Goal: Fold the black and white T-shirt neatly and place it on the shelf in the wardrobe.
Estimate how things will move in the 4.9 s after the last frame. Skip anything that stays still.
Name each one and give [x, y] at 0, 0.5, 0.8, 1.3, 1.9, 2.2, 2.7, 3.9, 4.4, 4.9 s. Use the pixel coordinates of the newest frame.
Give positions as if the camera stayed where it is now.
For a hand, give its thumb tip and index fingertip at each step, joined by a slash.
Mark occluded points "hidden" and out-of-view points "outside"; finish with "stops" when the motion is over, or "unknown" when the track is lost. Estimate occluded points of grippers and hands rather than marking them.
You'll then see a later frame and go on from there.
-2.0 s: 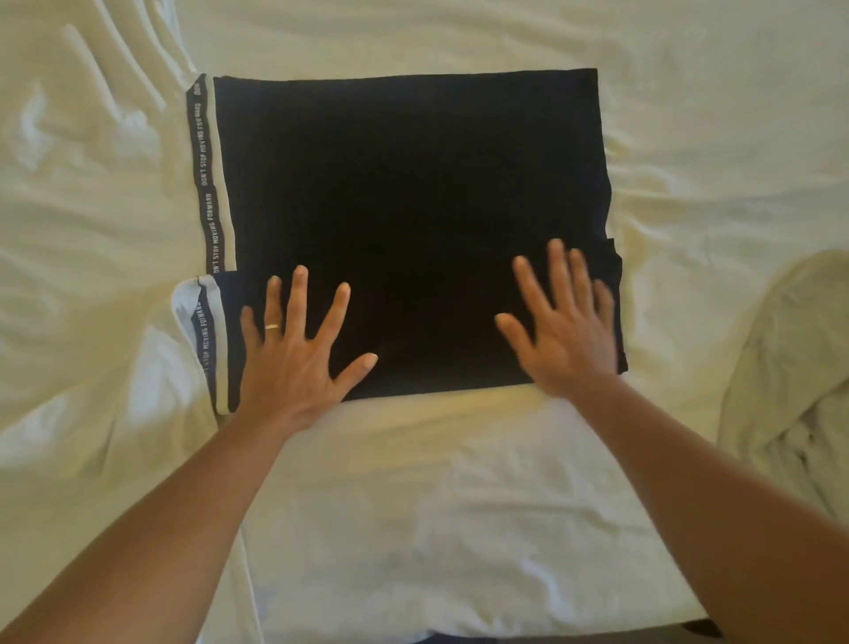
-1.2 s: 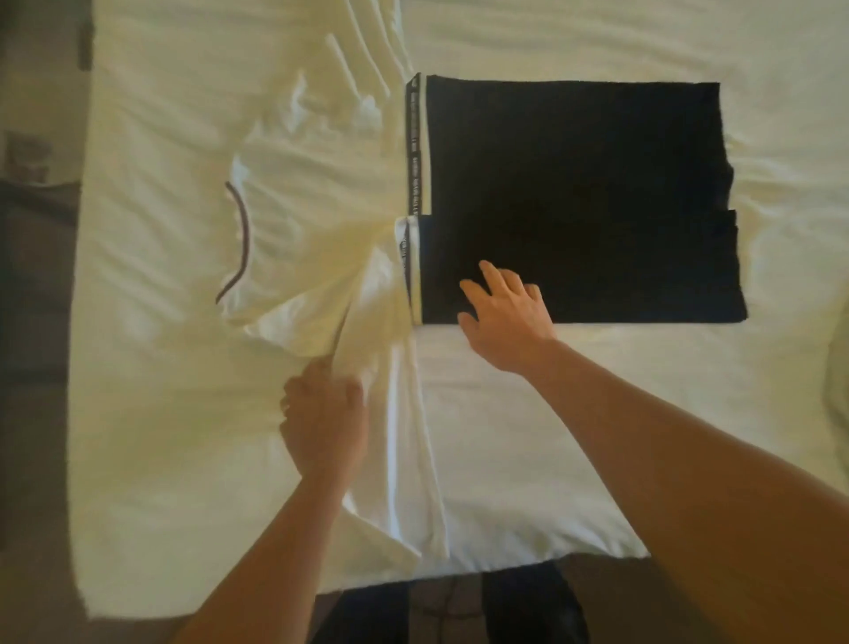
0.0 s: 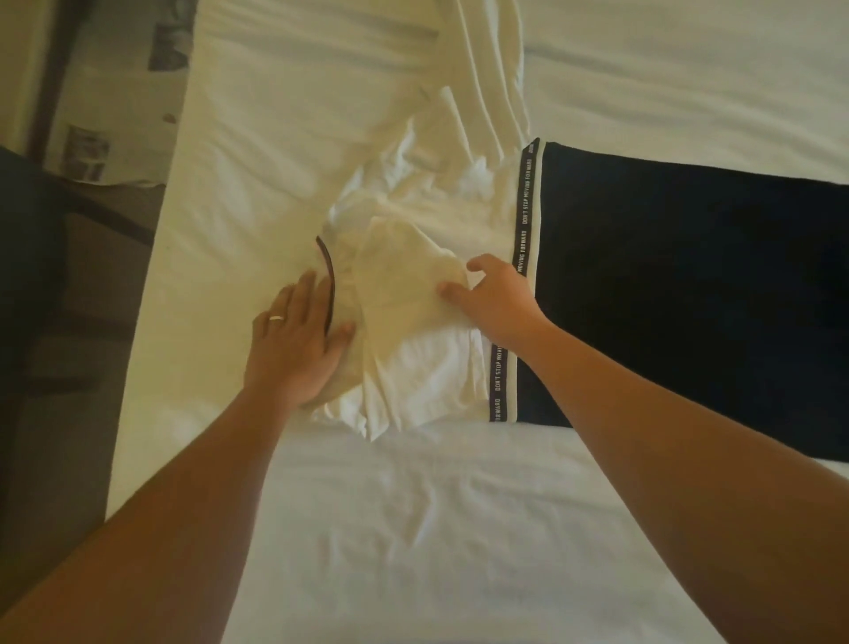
left hand: [344, 319]/[322, 279] [351, 321]/[325, 276] [350, 309]/[341, 270] [352, 308]/[343, 271] [336, 312]/[324, 278] [331, 322]/[324, 280] [315, 393]/[306, 398] [384, 351]/[359, 302] [389, 353]/[354, 298] [390, 330]/[357, 295]
right hand: [442, 279]/[466, 260] [433, 249]/[442, 259] [467, 78]/[459, 89] [376, 212]/[348, 189] [369, 241]/[351, 223] [380, 261]/[380, 262] [344, 306]/[341, 290] [397, 232]/[366, 210] [428, 195]/[438, 192] [451, 324]/[460, 322]

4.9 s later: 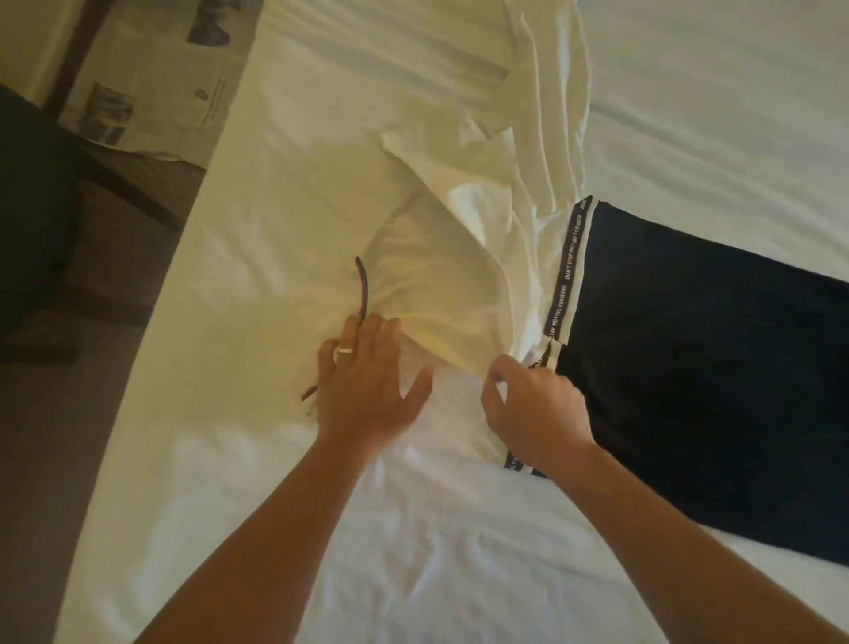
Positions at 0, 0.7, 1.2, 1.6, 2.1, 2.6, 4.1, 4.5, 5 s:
left hand: [418, 369]/[387, 326] [445, 380]/[434, 329] [495, 381]/[452, 337] [497, 391]/[490, 335] [523, 401]/[539, 357] [525, 406]/[524, 392] [604, 480]/[576, 459] [614, 463]/[601, 408] [613, 474]/[613, 402]
right hand: [485, 375]/[491, 373] [468, 254]/[465, 256] [635, 384]/[637, 383] [576, 326]/[576, 312] [630, 315]/[622, 322] [775, 407]/[747, 417] outside outside [805, 461]/[823, 435]

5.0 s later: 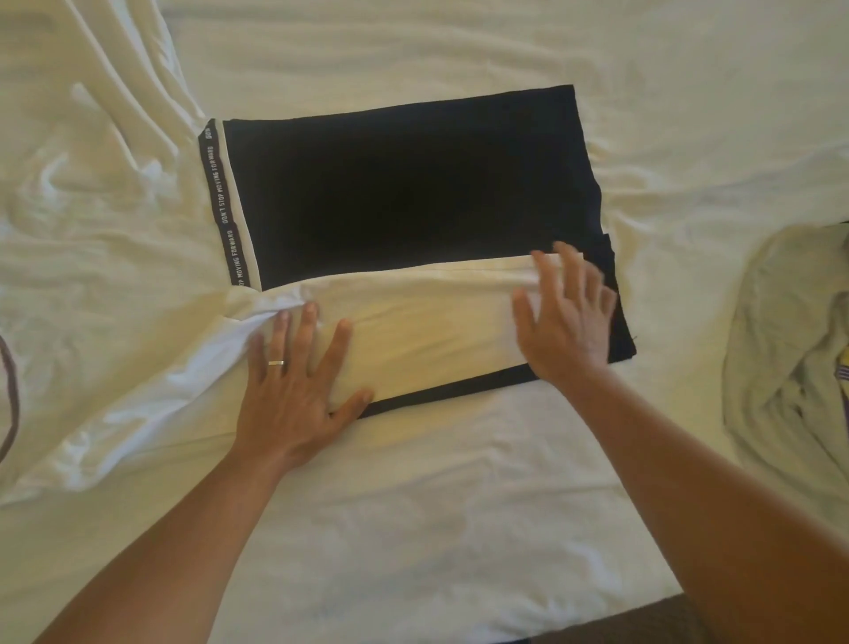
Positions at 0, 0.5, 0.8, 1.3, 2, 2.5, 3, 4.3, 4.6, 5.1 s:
black and white long-sleeved T-shirt: [312, 281] [312, 281] [303, 278] [292, 272] [306, 275] [316, 272] [326, 331] [322, 439] [310, 453] [332, 438]
left hand: [362, 391]/[338, 321] [287, 394]/[270, 349] [156, 404]/[136, 399] [118, 384]/[104, 407] [80, 432]/[59, 410] [210, 444]/[237, 377] [142, 543]/[221, 455] outside/[101, 606] outside/[78, 631] [189, 550]/[167, 525]
right hand: [520, 291]/[535, 257] [454, 301]/[470, 258] [230, 272]/[238, 287] [216, 263]/[248, 280] [238, 408]/[228, 340] [492, 374]/[459, 323] [541, 421]/[486, 374] [261, 625]/[241, 580] [274, 626]/[241, 601] [341, 461]/[335, 434]

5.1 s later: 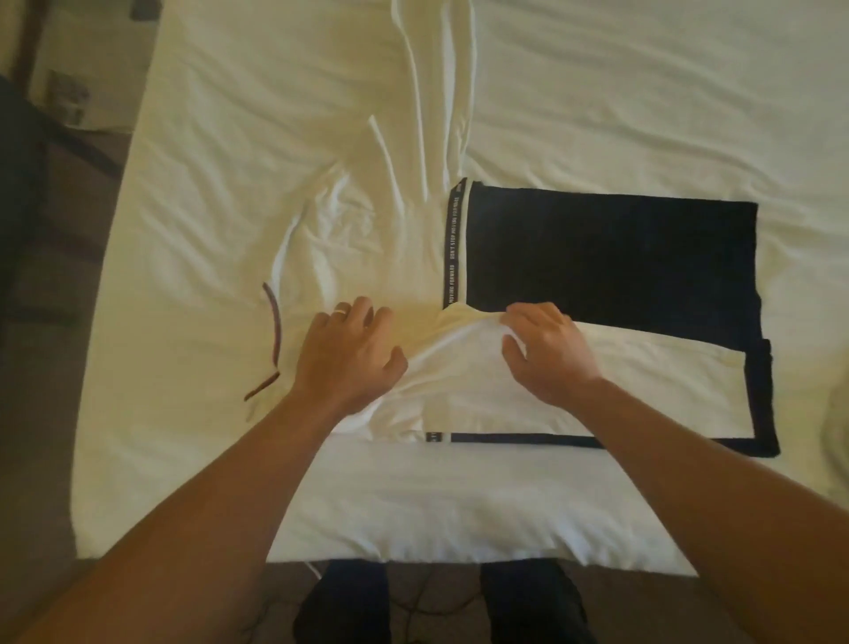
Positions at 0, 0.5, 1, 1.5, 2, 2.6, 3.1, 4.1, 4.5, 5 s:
black and white long-sleeved T-shirt: [504, 319] [508, 315] [508, 317] [523, 348] [514, 357] [508, 353] [508, 353] [487, 349] [477, 355] [486, 352]
left hand: [391, 351]/[373, 333] [476, 229]/[479, 197] [475, 229]/[471, 185] [463, 278]/[456, 288] [481, 341]/[453, 352] [557, 338]/[534, 284] [505, 382]/[502, 334] [352, 364]/[333, 326] [303, 353]/[281, 304] [286, 364]/[292, 330]
right hand: [509, 336]/[504, 319] [688, 243]/[688, 206] [684, 234]/[707, 206] [749, 329]/[749, 313] [756, 359]/[746, 342] [657, 335]/[662, 296] [601, 277]/[599, 266] [415, 258]/[426, 282] [393, 256]/[391, 269] [324, 358]/[364, 358]

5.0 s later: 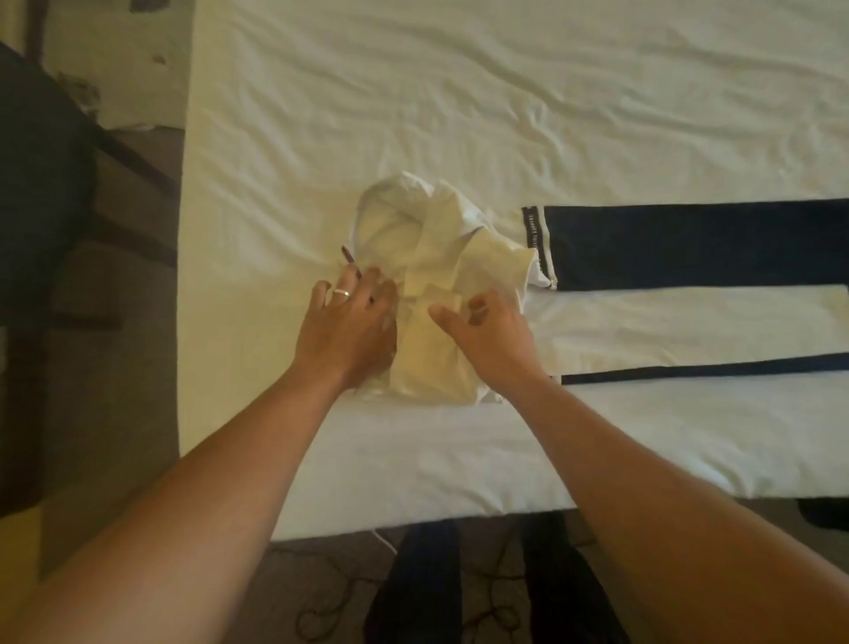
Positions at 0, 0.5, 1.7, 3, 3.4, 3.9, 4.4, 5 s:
black and white long-sleeved T-shirt: [584, 292] [585, 299] [574, 294] [584, 292] [589, 296] [609, 295] [598, 296] [612, 292]
left hand: [381, 324]/[380, 290] [385, 316]/[378, 290] [362, 256]/[355, 269] [425, 282]/[407, 224] [416, 315]/[429, 267] [461, 282]/[443, 271] [515, 266]/[488, 254] [534, 235]/[500, 240]
right hand: [433, 307]/[464, 308] [433, 377]/[464, 388] [407, 329]/[406, 328] [481, 295]/[494, 291] [471, 416]/[483, 423] [664, 218]/[644, 221] [562, 406]/[557, 368] [809, 229]/[801, 236]

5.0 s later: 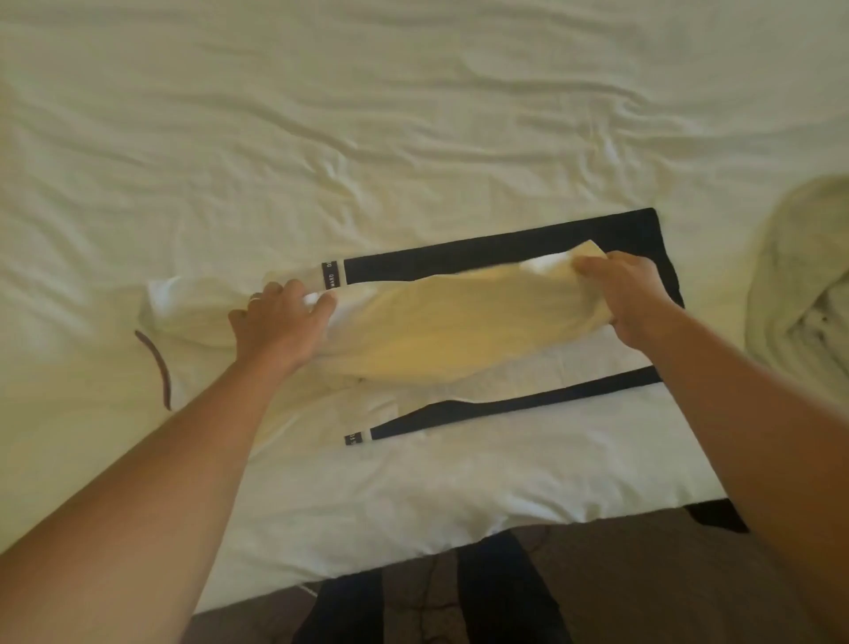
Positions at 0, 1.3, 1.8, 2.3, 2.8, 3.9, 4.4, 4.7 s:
black and white long-sleeved T-shirt: [411, 339] [423, 332] [427, 326] [417, 343] [405, 340] [409, 345] [412, 341] [401, 342]
left hand: [325, 293]/[305, 298] [402, 325]/[365, 282] [405, 330]/[366, 285] [400, 334]/[352, 287] [232, 339]/[233, 325] [474, 345]/[446, 295] [474, 346]/[445, 296] [456, 300]/[430, 277]
right hand: [576, 256]/[581, 260] [627, 246]/[620, 244] [612, 250]/[630, 225] [525, 289]/[546, 246] [370, 372]/[356, 362] [644, 279]/[681, 272] [624, 280]/[634, 277] [593, 273]/[606, 270]

